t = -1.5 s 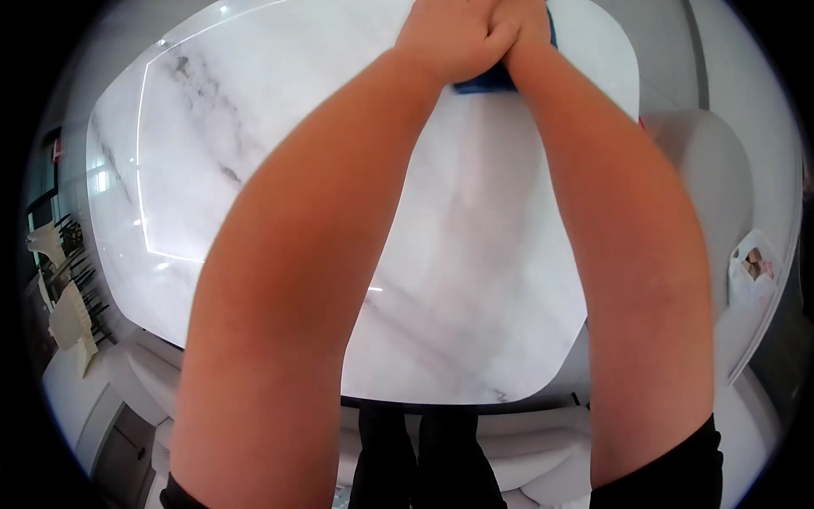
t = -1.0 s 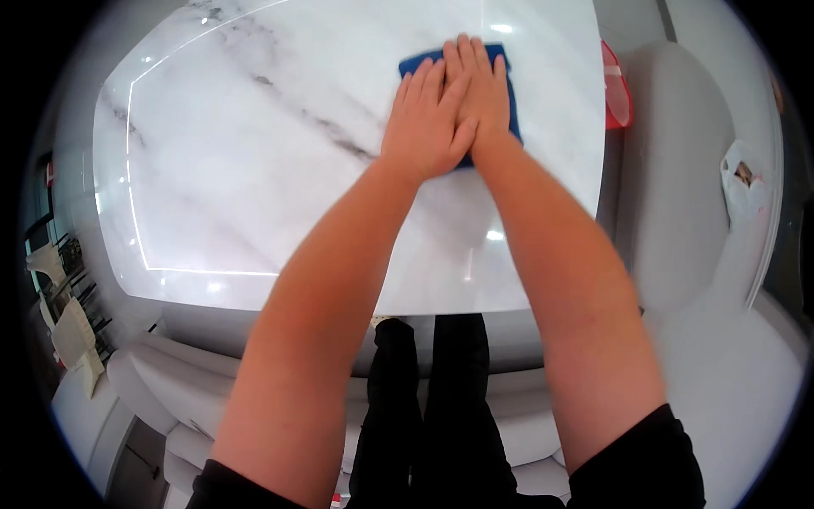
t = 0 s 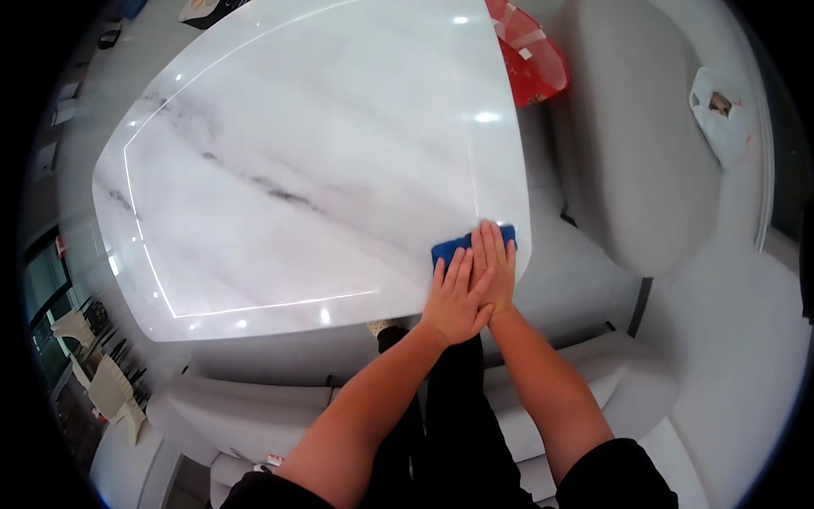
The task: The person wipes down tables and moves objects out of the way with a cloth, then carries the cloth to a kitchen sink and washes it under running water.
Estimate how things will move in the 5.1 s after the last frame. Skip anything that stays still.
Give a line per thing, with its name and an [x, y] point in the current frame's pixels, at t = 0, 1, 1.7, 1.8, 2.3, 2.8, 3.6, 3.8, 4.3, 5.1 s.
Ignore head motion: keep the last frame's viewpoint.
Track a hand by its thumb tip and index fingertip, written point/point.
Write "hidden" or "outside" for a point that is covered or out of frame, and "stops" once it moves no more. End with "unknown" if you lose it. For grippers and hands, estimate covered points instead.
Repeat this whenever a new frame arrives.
blue cleaning cloth: [473, 255] outside [326, 100] [329, 172] [312, 313] [377, 313] [518, 296] [467, 330] [229, 439] [166, 462]
left hand: [490, 306]/[491, 266] [440, 38]/[425, 11] [412, 185]/[391, 147] [414, 255]/[394, 217] [361, 359]/[345, 340] [383, 323]/[401, 313] [528, 321]/[514, 309] [458, 336]/[448, 317] [239, 377]/[219, 347] [182, 387]/[182, 375]
right hand: [466, 256]/[475, 228] outside [318, 125]/[299, 96] [325, 193]/[302, 162] [312, 313]/[293, 288] [383, 316]/[363, 291] [527, 296]/[530, 276] [498, 295]/[502, 276] [250, 399]/[253, 371] [238, 450]/[229, 428]

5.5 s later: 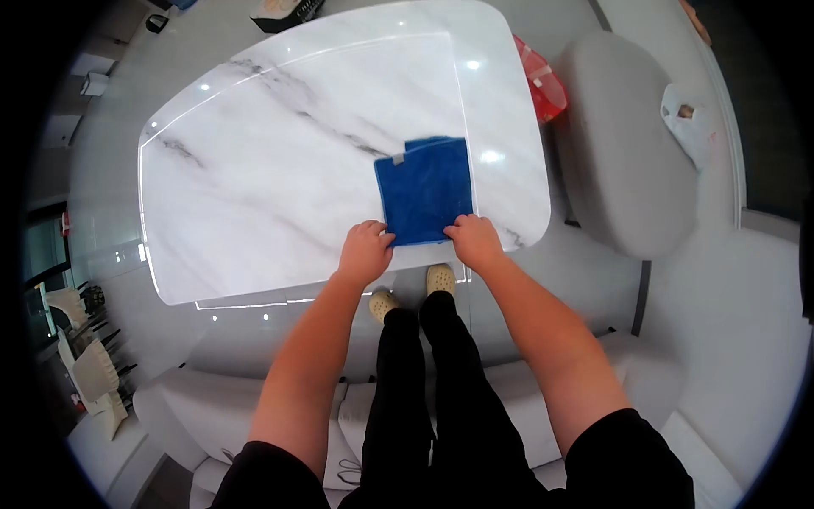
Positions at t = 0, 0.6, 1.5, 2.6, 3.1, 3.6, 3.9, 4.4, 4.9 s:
blue cleaning cloth: [425, 192] [437, 204] [437, 186] [439, 203] stops
small water bottle with red cap: hidden hidden hidden [482, 470] [490, 471] [540, 408] [513, 201] [466, 110] [462, 106]
left hand: [387, 247]/[392, 235] [447, 277]/[450, 245] [427, 224]/[437, 186] [488, 462]/[497, 448] [491, 475]/[501, 462] [537, 429]/[554, 400] [514, 229]/[517, 177] [465, 125]/[461, 87] [466, 339]/[468, 333]
right hand: [457, 235]/[447, 231] [469, 259]/[465, 258] [453, 218]/[455, 194] [466, 477]/[471, 481] [476, 476]/[486, 479] [529, 414]/[554, 414] [503, 216]/[540, 204] [446, 121]/[486, 114] [467, 357]/[466, 354]

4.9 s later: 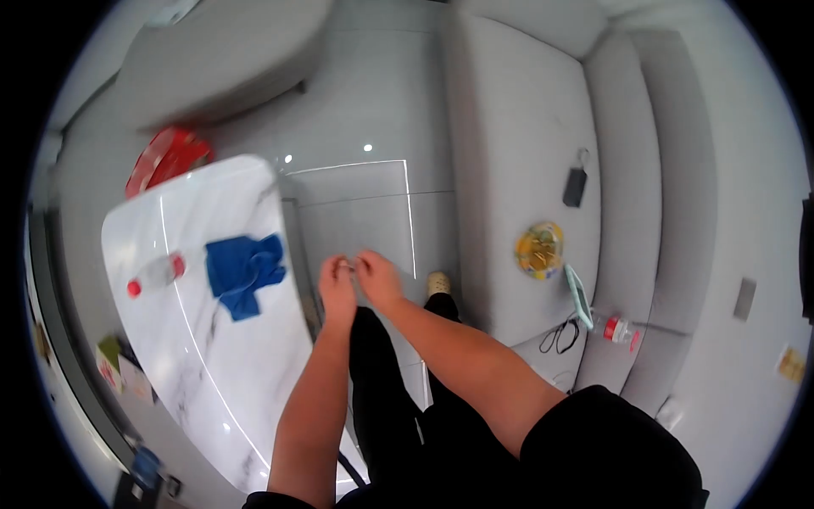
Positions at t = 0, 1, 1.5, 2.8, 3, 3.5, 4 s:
yellow patterned glass ashtray: [539, 249] [539, 251] [404, 292] [217, 360] [220, 359] [215, 371] [215, 371]
left hand: [338, 261]/[338, 255] [519, 251]/[511, 250] [371, 321]/[373, 318] [210, 386]/[224, 388] [221, 388]/[231, 387] [222, 398]/[225, 399] [416, 345]/[418, 339]
right hand: [359, 260]/[360, 258] [564, 235]/[552, 240] [423, 251]/[423, 255] [210, 340]/[220, 328] [212, 344]/[218, 330] [211, 363]/[213, 349] [446, 334]/[442, 334]

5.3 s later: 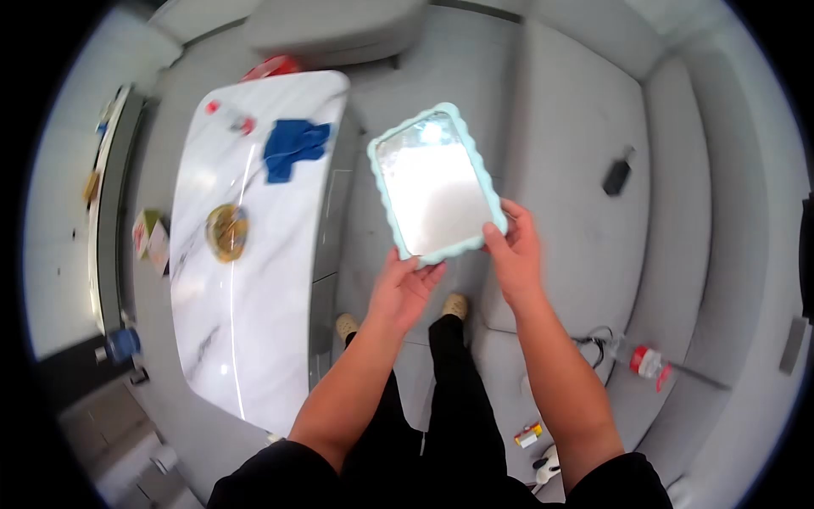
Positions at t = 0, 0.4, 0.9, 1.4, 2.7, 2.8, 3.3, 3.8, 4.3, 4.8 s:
mint-framed standing mirror: [435, 185] [182, 260] [184, 288] [190, 284] stops
white tissue roll: hidden hidden hidden hidden [543, 402] [541, 398] [424, 370] [224, 370] [214, 357] [213, 353]
left hand: [414, 259]/[415, 233] [179, 305]/[187, 293] [178, 316]/[184, 308] [181, 312]/[189, 304] [544, 401]/[540, 387] [540, 399]/[538, 385] [419, 382]/[422, 366] [215, 376]/[214, 365] [205, 362]/[207, 354] [223, 373]/[227, 368]
right hand: [486, 223]/[496, 201] [184, 258]/[194, 240] [179, 280]/[189, 270] [188, 277]/[197, 271] [553, 403]/[545, 397] [551, 399]/[543, 392] [431, 367]/[429, 361] [220, 367]/[226, 360] [207, 359]/[214, 350] [221, 361]/[230, 350]

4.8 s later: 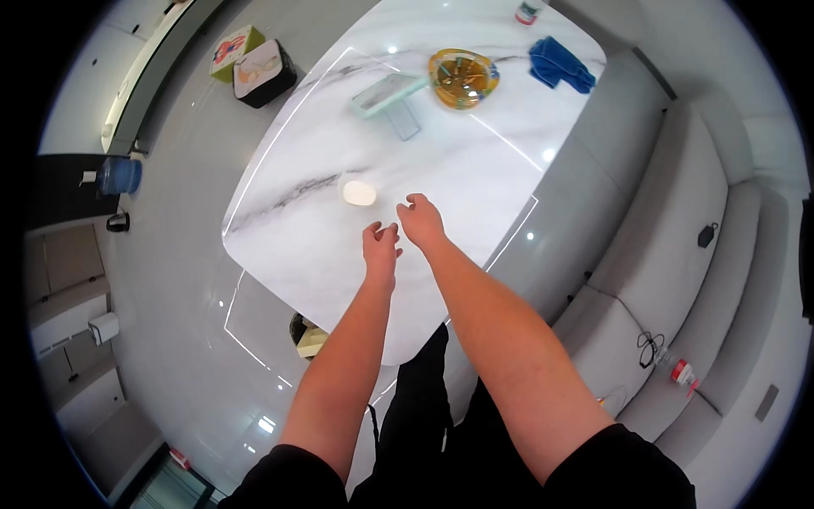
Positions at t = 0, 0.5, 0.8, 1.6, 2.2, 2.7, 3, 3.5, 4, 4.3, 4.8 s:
large clear bottle with red handle: [679, 370] [679, 370] [679, 370] [680, 372] [693, 375] [729, 296] [643, 223] [400, 212] [414, 213] stops
left hand: [393, 225]/[380, 224] [549, 256]/[533, 245] [615, 294]/[604, 281] [681, 365]/[680, 351] [696, 379]/[702, 364] [731, 306]/[735, 284] [654, 245]/[637, 200] [392, 237]/[368, 199] [412, 240]/[377, 210] [401, 257]/[367, 240] [642, 338]/[637, 312]
right hand: [399, 206]/[410, 200] [555, 249]/[556, 243] [617, 293]/[614, 287] [679, 378]/[678, 385] [700, 373]/[701, 374] [738, 302]/[740, 300] [642, 225]/[658, 203] [385, 222]/[399, 179] [409, 242]/[433, 187] [456, 268]/[485, 222] [644, 346]/[658, 339]

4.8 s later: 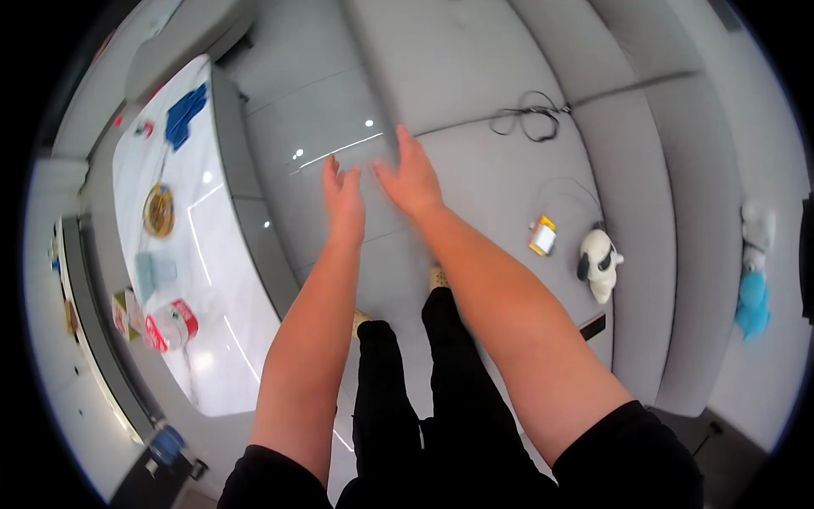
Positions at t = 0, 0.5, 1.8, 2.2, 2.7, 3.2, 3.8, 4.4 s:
bundle of white charger, yellow box and lighter: [543, 235] [544, 236] [420, 196] [100, 466] [127, 480] [182, 406] [221, 372] [219, 381]
left hand: [354, 169]/[330, 159] [552, 220]/[534, 199] [411, 219]/[392, 180] unknown
right hand: [375, 167]/[401, 131] [568, 219]/[584, 222] [427, 202]/[441, 185] unknown

